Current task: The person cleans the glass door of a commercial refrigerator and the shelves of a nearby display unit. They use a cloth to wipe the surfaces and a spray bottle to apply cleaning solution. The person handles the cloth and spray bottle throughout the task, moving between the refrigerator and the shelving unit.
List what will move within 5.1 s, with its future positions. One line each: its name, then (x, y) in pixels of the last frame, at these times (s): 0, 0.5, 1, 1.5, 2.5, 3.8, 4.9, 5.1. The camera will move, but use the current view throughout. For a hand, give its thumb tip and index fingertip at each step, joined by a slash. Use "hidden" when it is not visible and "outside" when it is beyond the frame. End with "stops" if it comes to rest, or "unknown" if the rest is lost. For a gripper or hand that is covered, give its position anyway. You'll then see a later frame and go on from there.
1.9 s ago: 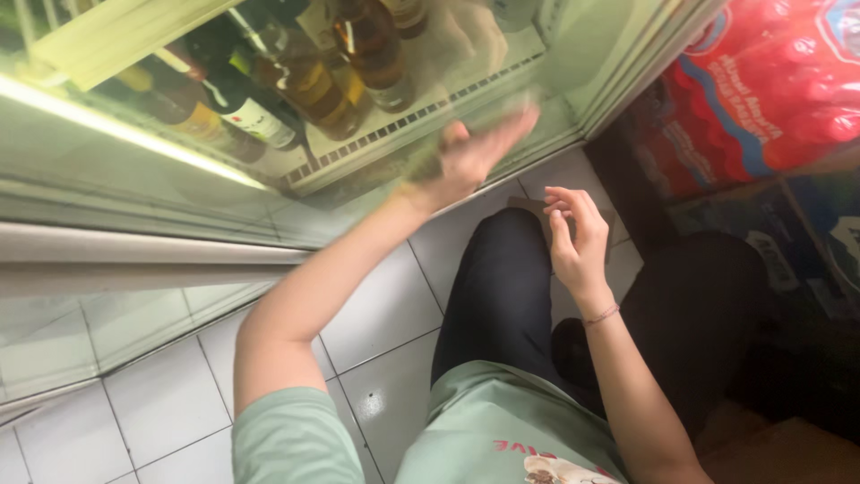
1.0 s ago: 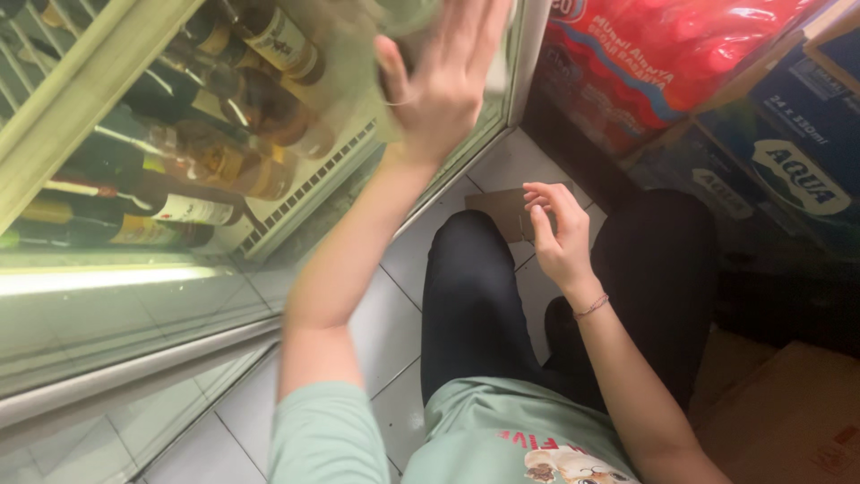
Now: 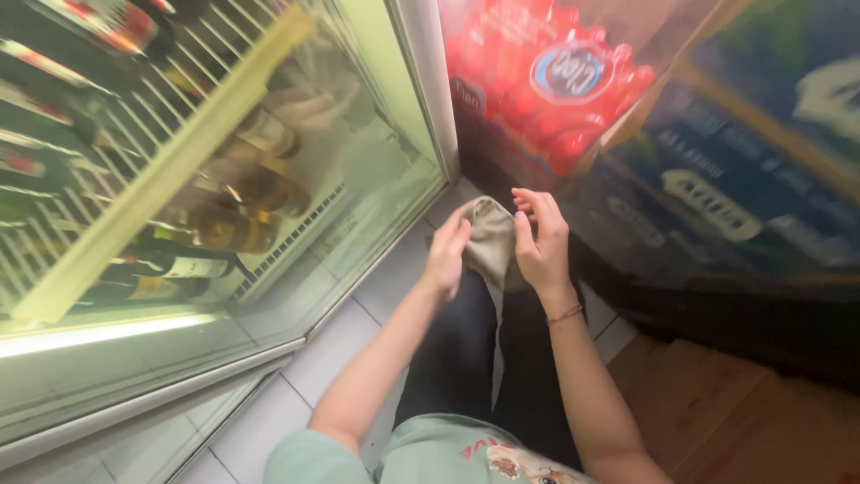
olive-grey cloth: (489, 239) (496, 204) hidden hidden hidden hidden hidden hidden
left hand: (469, 218)/(483, 199) (404, 143)/(425, 65) unknown
right hand: (520, 211)/(515, 192) (570, 147)/(507, 179) unknown

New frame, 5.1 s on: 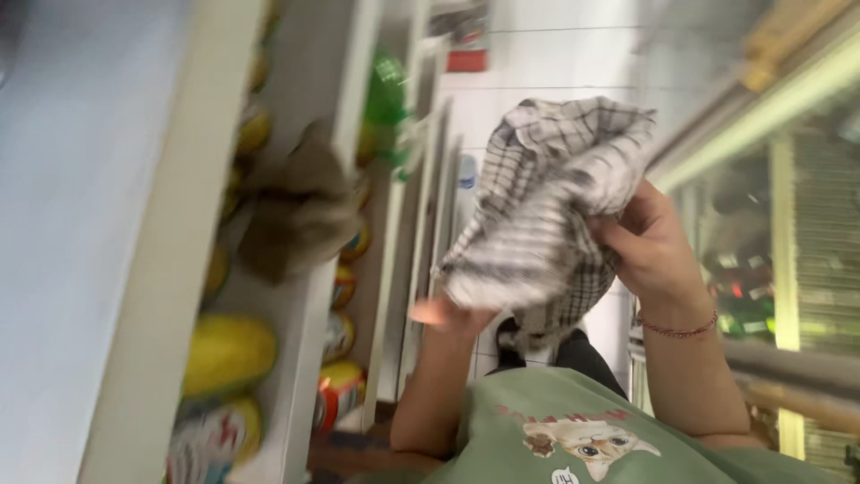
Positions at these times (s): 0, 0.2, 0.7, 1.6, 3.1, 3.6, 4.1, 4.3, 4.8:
black-and-white checkered cloth: (548, 215) (666, 267) outside hidden hidden hidden hidden hidden hidden
left hand: (463, 261)/(494, 211) (635, 211)/(699, 176) outside unknown
right hand: (597, 228)/(591, 186) (727, 285)/(750, 240) outside unknown

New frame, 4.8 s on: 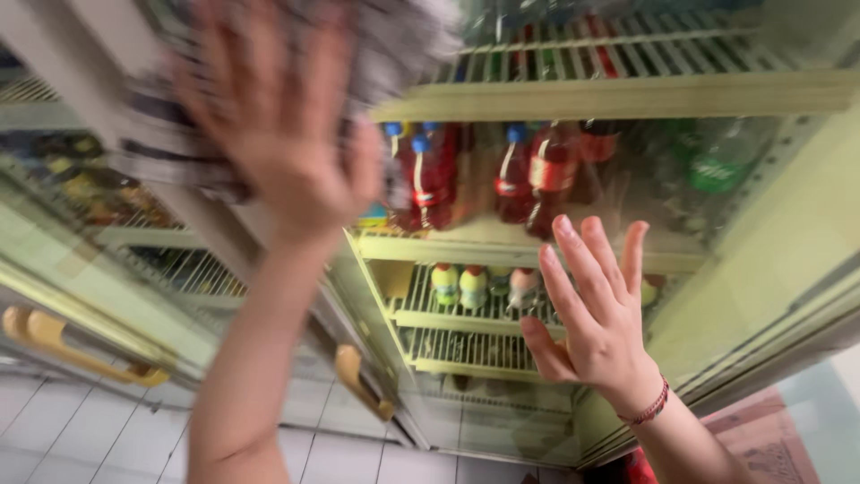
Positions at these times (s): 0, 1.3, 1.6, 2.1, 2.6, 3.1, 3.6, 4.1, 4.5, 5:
black-and-white checkered cloth: (282, 87) (420, 243) (525, 324) (538, 272) (568, 393) (670, 394) (629, 408) (606, 409) (611, 398) (631, 409)
left hand: (393, 132)/(374, 52) (474, 265)/(486, 250) (522, 332)/(575, 336) (631, 302)/(660, 274) (604, 399)/(633, 397) (708, 408)/(748, 397) (608, 425)/(621, 406) (614, 447)/(603, 393) (611, 423)/(642, 411) (620, 432)/(654, 428)
right hand: (527, 312)/(547, 249) (530, 392)/(567, 351) (595, 402)/(630, 364) (712, 420)/(736, 382) (759, 447)/(776, 411) (773, 468)/(801, 436) (641, 422)/(680, 409) (621, 422)/(649, 405) (666, 444)/(655, 408) (725, 472)/(717, 456)

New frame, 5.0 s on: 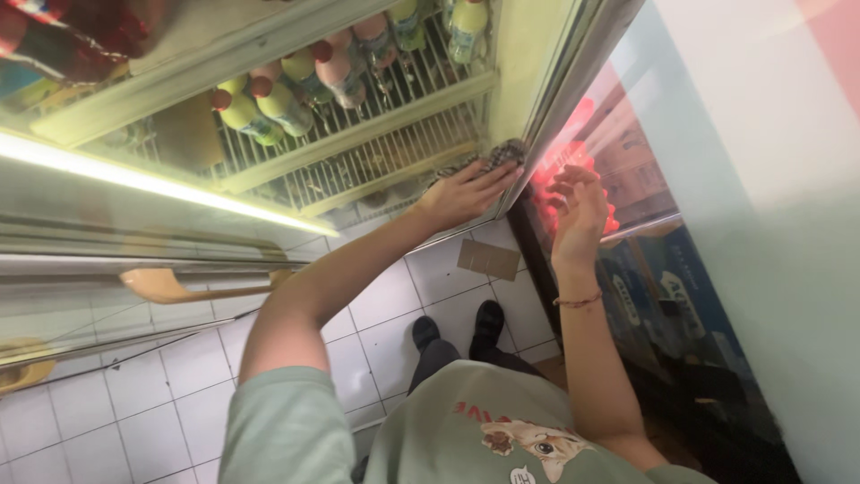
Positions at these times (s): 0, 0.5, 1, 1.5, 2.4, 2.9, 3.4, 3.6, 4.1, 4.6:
black-and-white checkered cloth: (490, 164) (527, 173) (330, 151) (327, 231) (320, 235) (341, 250) (403, 228) (344, 239) (432, 221) (512, 178)
left hand: (488, 192)/(515, 172) (523, 190)/(541, 179) (366, 181)/(376, 170) (335, 248)/(346, 235) (343, 243)/(351, 234) (355, 250)/(353, 248) (419, 235)/(423, 235) (364, 239)/(361, 238) (447, 225)/(452, 227) (517, 193)/(527, 187)
right hand: (578, 185)/(571, 172) (599, 200)/(618, 183) (497, 212)/(502, 193) (415, 241)/(414, 224) (391, 234)/(393, 230) (406, 245)/(408, 241) (446, 234)/(454, 226) (452, 230)/(460, 216) (480, 223)/(500, 205) (505, 226)/(530, 211)

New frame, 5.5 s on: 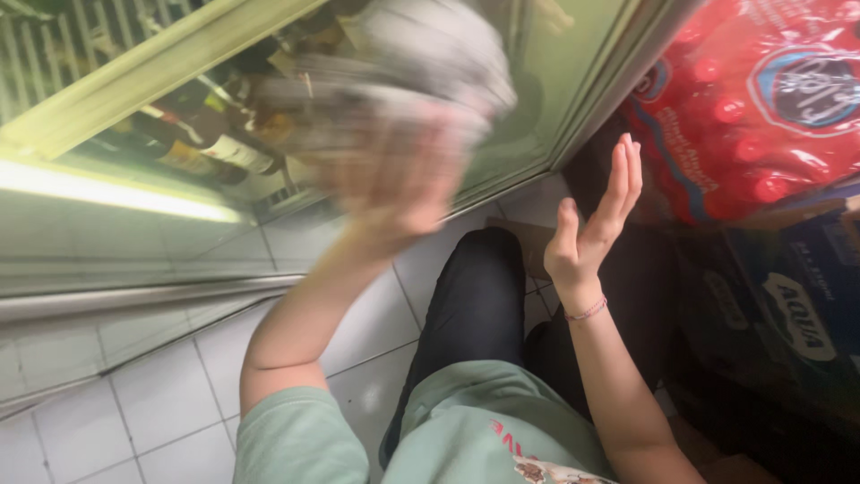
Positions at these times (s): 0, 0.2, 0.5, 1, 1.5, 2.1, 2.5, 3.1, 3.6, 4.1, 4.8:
black-and-white checkered cloth: (410, 87) (390, 116) (407, 234) (178, 194) (218, 277) (303, 289) (222, 240) (392, 218) (464, 208) (580, 193) hidden
left hand: (463, 161)/(474, 135) (414, 172)/(429, 147) (400, 260)/(411, 248) (226, 239)/(215, 227) (251, 285)/(250, 275) (325, 297)/(326, 278) (268, 254)/(251, 254) (414, 239)/(423, 219) (463, 234)/(476, 216) (566, 226)/(575, 177) unknown
right hand: (565, 195)/(623, 145) (518, 200)/(568, 144) (465, 227)/(489, 171) (357, 278)/(347, 230) (337, 288)/(315, 248) (363, 293)/(339, 255) (396, 280)/(384, 242) (435, 268)/(434, 230) (506, 239)/(519, 202) (615, 238)/(651, 183) unknown

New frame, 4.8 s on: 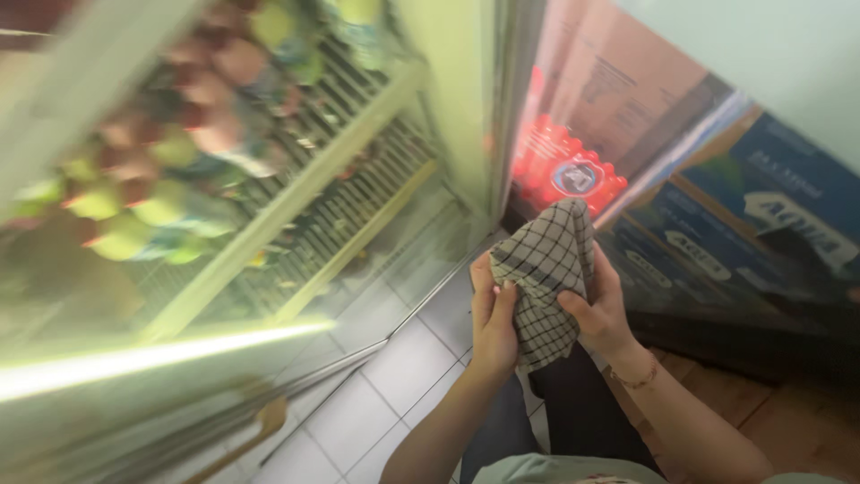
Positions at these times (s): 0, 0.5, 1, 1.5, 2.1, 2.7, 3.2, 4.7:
black-and-white checkered cloth: (547, 280) (381, 407) outside outside hidden hidden hidden hidden
left hand: (510, 282)/(507, 251) (414, 402)/(372, 331) outside outside outside unknown
right hand: (561, 294)/(564, 229) (447, 372)/(426, 279) outside outside outside unknown

